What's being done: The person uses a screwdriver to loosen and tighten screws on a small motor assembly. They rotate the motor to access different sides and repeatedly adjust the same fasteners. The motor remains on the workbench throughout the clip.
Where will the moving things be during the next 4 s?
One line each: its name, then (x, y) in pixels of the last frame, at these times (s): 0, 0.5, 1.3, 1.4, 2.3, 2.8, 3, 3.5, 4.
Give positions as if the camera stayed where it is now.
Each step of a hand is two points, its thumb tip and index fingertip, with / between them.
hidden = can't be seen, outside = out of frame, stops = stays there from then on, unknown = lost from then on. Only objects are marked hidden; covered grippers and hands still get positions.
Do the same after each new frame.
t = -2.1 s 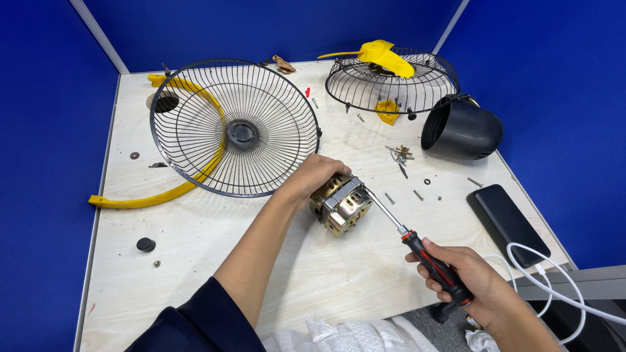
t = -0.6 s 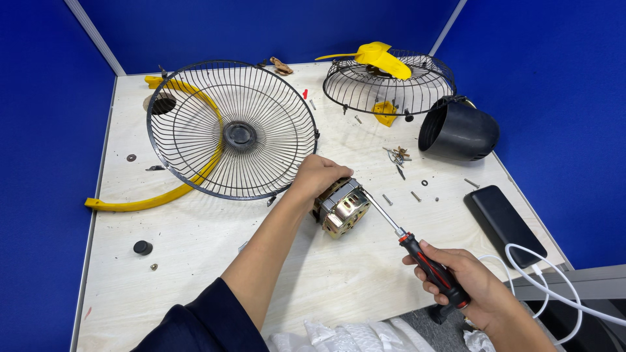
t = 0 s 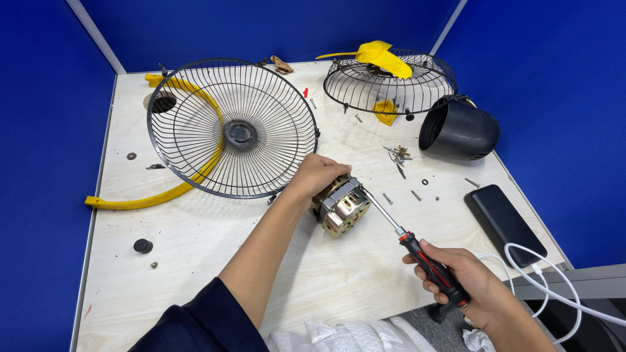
red and black screwdriver: (416, 249) (417, 250) (424, 230) stops
left hand: (351, 168)/(347, 177) (351, 173)/(348, 178) (337, 179)/(335, 172) (338, 182)/(335, 172) (344, 171)/(341, 179) stops
right hand: (423, 237)/(407, 263) (423, 236)/(407, 264) (428, 224)/(426, 249) (429, 221)/(425, 244) (432, 216)/(430, 241) stops

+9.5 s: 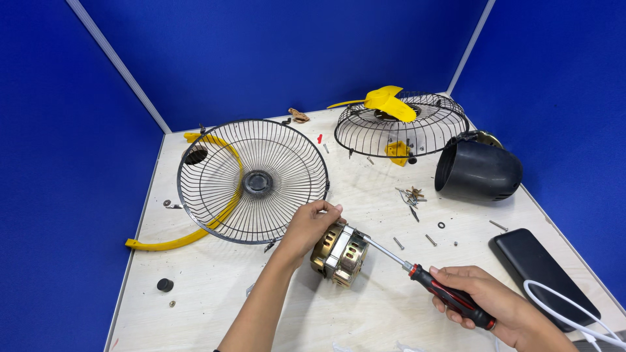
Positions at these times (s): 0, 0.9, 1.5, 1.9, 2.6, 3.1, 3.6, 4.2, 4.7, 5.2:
red and black screwdriver: (426, 280) (423, 280) (426, 279) (425, 278) (423, 278) (427, 283) (435, 299) (475, 295) (461, 278) (419, 249)
small silver nut: hidden hidden hidden hidden (338, 220) (319, 202) (308, 197) hidden hidden (392, 225)
left hand: (342, 212)/(342, 219) (344, 211)/(340, 222) (338, 224)/(341, 222) (337, 216)/(338, 220) (341, 214)/(340, 223) (318, 195)/(324, 205) (311, 194)/(314, 196) (409, 236)/(415, 221) (397, 238)/(409, 205) (366, 252)/(313, 214)
right hand: (429, 264)/(436, 295) (427, 265)/(434, 295) (431, 263)/(441, 295) (428, 263)/(438, 294) (426, 262)/(438, 293) (431, 267)/(439, 299) (445, 288)/(447, 317) (482, 288)/(484, 319) (466, 285)/(472, 294) (421, 260)/(437, 242)

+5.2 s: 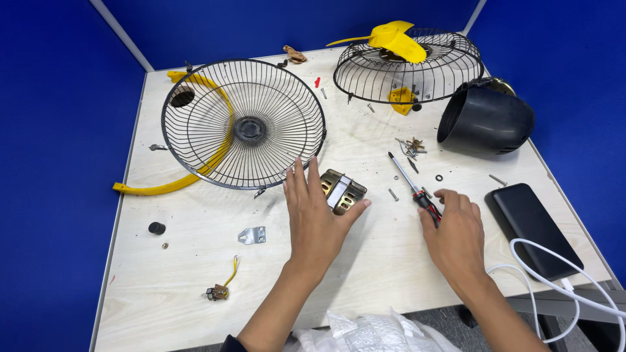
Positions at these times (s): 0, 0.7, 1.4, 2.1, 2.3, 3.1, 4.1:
brass-colored fan motor: (338, 194) (334, 197) (335, 197) (331, 192) (325, 162) (334, 146) (347, 184)
black wire fan grille with solid hub: (249, 129) (249, 129) (249, 129) (248, 126) (259, 135) (268, 102) (268, 102)
long silver screw: hidden (353, 184) (349, 185) (427, 188) stops
left hand: (367, 203)/(311, 163) (359, 222)/(312, 175) (359, 220)/(333, 180) (348, 205)/(313, 177) (327, 156)/(309, 151) (300, 135)/(325, 138) (315, 164)/(345, 185)
right hand: (422, 211)/(440, 193) (358, 184)/(360, 181) (352, 190)/(355, 187) (435, 189)/(440, 190) (439, 182)/(442, 179) (398, 168)/(398, 155) (369, 194)/(375, 166)

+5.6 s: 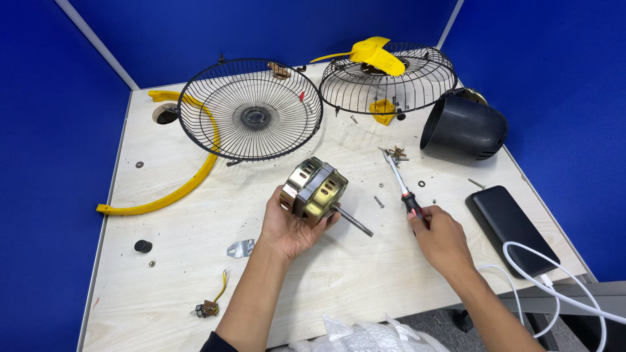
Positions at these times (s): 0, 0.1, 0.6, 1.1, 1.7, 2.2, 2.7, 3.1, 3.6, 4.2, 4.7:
brass-colored fan motor: (314, 191) (315, 194) (323, 194) (336, 182) (334, 172) (330, 168) (322, 170) (321, 172) (320, 170) (327, 169) (326, 168)
red and black screwdriver: (411, 204) (407, 191) (360, 179) (378, 169) (373, 164) (387, 188) (378, 199) (374, 198) (377, 198) (386, 202) (385, 203)
black wire grille with yellow fan blade: (387, 75) (387, 75) (387, 75) (387, 75) (388, 70) (385, 80) (386, 93) stops
left hand: (291, 184)/(329, 192) (292, 184)/(329, 192) (295, 182)/(330, 194) (302, 168)/(316, 184) (331, 153)/(309, 173) (340, 186)/(329, 144) (329, 188)/(314, 144) (329, 187)/(315, 147) (332, 189)/(318, 147) (337, 192)/(327, 148) (335, 193)/(325, 145)
right hand: (410, 217)/(420, 218) (403, 203)/(406, 206) (349, 176)/(350, 189) (362, 167)/(363, 178) (355, 166)/(358, 174) (372, 196)/(375, 203) (378, 225)/(392, 207) (375, 222)/(386, 197) (382, 224)/(397, 229) (406, 202)/(386, 218) (402, 201)/(388, 223)

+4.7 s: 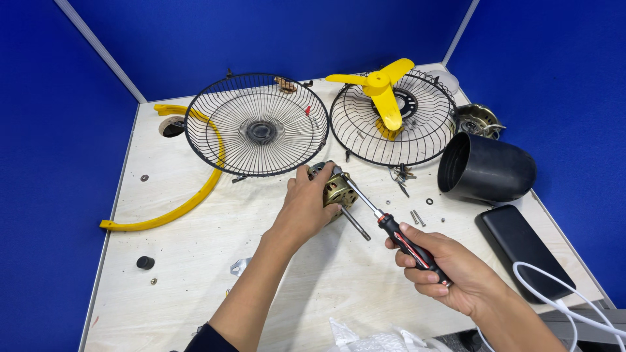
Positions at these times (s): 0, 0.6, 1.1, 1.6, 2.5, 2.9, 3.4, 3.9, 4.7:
brass-colored fan motor: (332, 189) (334, 188) (335, 188) (325, 183) (325, 167) (329, 173) (327, 173) (321, 166) (319, 166)
red and black screwdriver: (391, 226) (398, 229) (400, 239) (432, 223) (426, 226) (428, 224) (424, 227) stops
left hand: (340, 214)/(331, 165) (339, 216)/(333, 160) (341, 219)/(323, 161) (333, 189)/(305, 165) (309, 158)/(316, 176) (305, 161)/(322, 182) (314, 163)/(316, 179) (290, 162)/(335, 180) (289, 164)/(329, 184)
right hand: (409, 225)/(395, 248) (398, 247)/(412, 243) (415, 235)/(398, 261) (444, 225)/(428, 246) (421, 234)/(419, 256) (418, 241)/(420, 255) (415, 244)/(416, 257) (411, 248)/(414, 261) (410, 247)/(413, 261)

